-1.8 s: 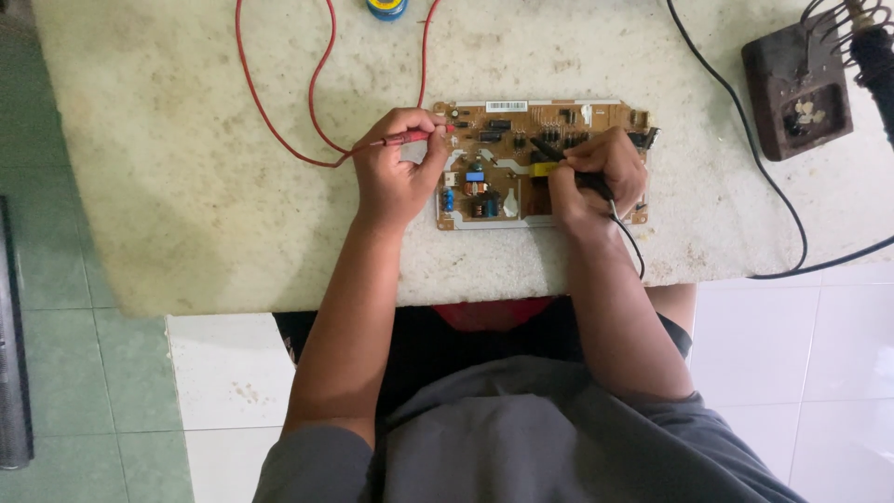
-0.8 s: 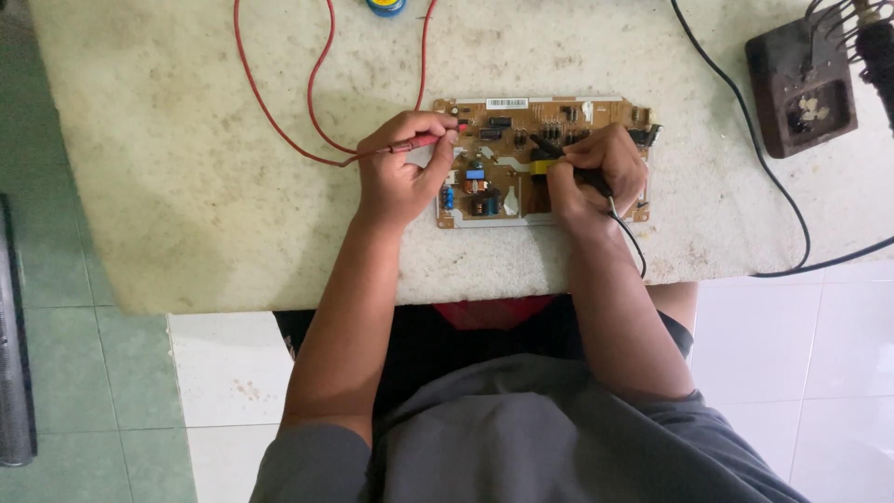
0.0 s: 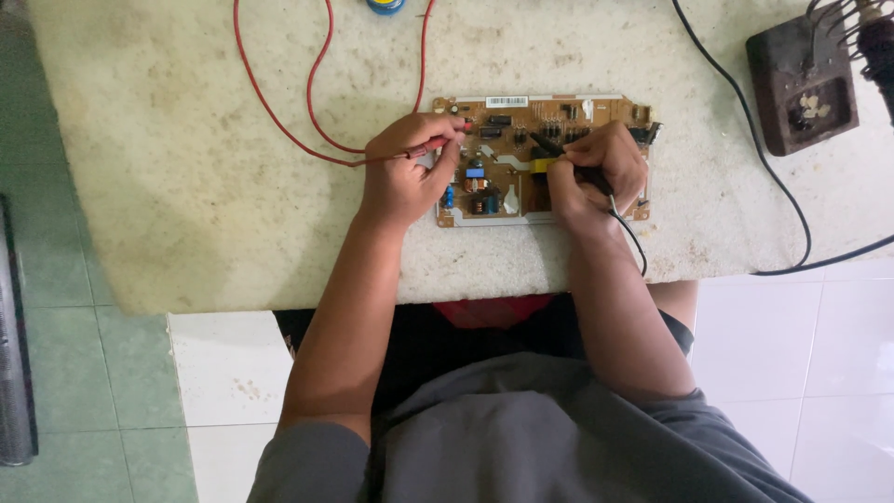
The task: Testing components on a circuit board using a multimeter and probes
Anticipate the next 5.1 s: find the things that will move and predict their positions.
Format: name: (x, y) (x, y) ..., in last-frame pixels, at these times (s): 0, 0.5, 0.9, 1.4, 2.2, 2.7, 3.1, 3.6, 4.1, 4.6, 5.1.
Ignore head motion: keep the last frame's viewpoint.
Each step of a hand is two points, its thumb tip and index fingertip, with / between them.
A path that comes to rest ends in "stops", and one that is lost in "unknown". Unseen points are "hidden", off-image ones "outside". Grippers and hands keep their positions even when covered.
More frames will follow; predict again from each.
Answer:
red multimeter probe: (436, 142) (441, 153) (443, 156) (444, 157) (444, 156) (443, 156) (444, 156) (443, 156) (441, 154) (478, 145) (479, 147)
left hand: (461, 130)/(457, 142) (464, 138)/(462, 149) (464, 137)/(464, 150) (465, 138)/(466, 150) (464, 138)/(465, 150) (464, 138)/(463, 150) (463, 139)/(464, 151) (464, 135)/(463, 150) (460, 138)/(461, 151) (505, 139)/(498, 143) (502, 140)/(502, 143)

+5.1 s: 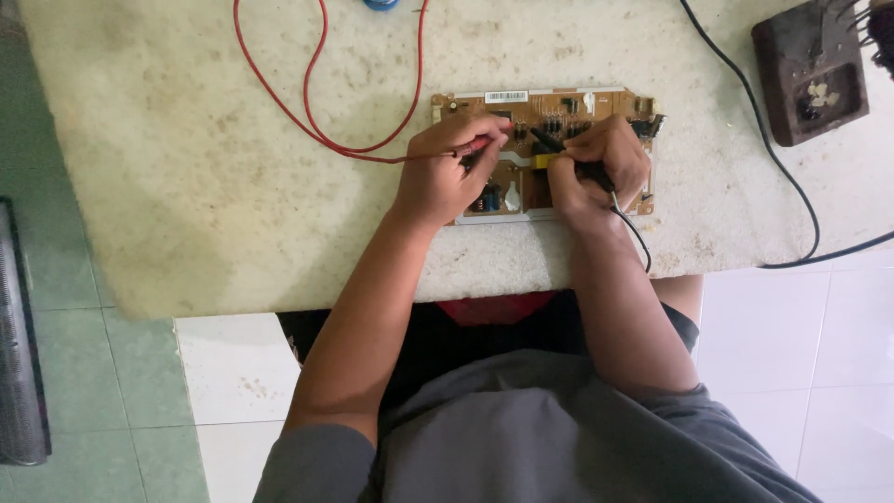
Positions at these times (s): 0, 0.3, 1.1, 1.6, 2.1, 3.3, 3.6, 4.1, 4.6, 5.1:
black multimeter probe: (573, 159) (573, 160) (570, 180) (555, 189) (553, 189) (553, 186) (553, 186) (559, 178) (592, 144) (587, 145)
right hand: (575, 149)/(575, 159) (572, 148)/(572, 158) (567, 167)/(570, 180) (556, 177)/(553, 194) (551, 179)/(548, 194) (552, 182)/(547, 191) (549, 181)/(546, 189) (556, 176)/(554, 183) (582, 136)/(588, 145) (573, 143)/(582, 149)

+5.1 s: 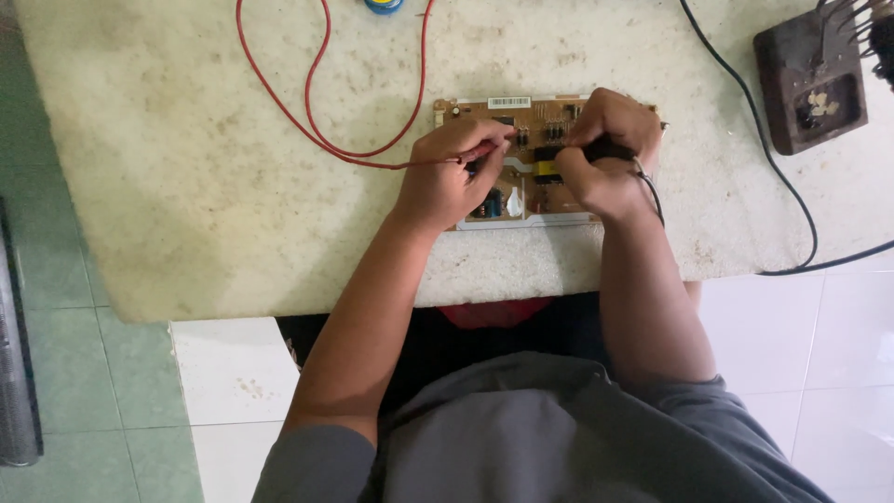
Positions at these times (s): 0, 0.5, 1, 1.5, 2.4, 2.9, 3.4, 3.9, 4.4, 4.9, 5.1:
left hand: (506, 144)/(510, 138) (506, 144)/(511, 137) (511, 145)/(518, 133) (511, 145)/(514, 136) (509, 143)/(512, 135) (514, 141)/(512, 141) (510, 144)/(512, 133) (507, 154)/(505, 157) (511, 158)/(510, 158) stops

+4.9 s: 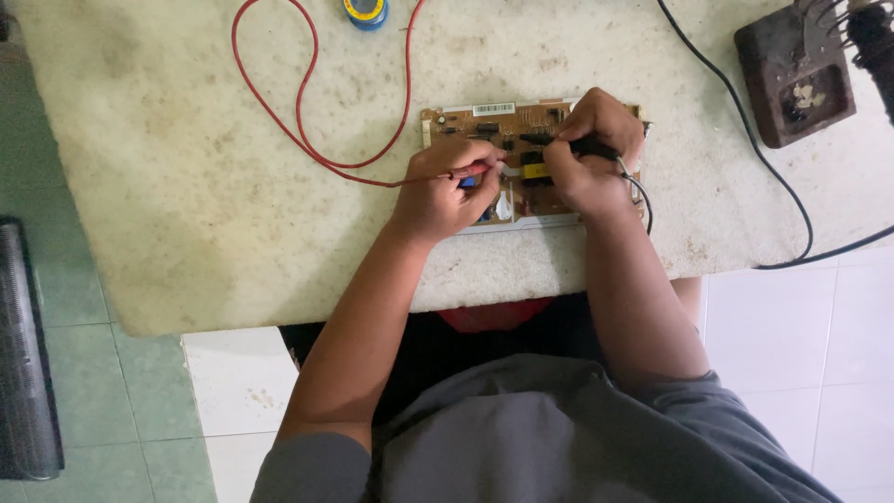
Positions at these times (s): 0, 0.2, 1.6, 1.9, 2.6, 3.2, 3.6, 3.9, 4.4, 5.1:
red multimeter probe: (474, 169) (473, 169) (474, 167) (471, 171) (483, 128) (491, 128) stops
black multimeter probe: (571, 144) (571, 144) (694, 112) (679, 117) (631, 133) (615, 140) stops
left hand: (498, 163)/(497, 159) (498, 163)/(498, 158) (497, 160)/(492, 163) (497, 164)/(495, 164) (513, 123)/(504, 124) (522, 126)/(510, 127) stops
right hand: (565, 141)/(573, 146) (564, 142)/(573, 147) (683, 115)/(706, 114) (675, 121)/(679, 113) (604, 130)/(622, 130) (591, 134)/(605, 144) stops

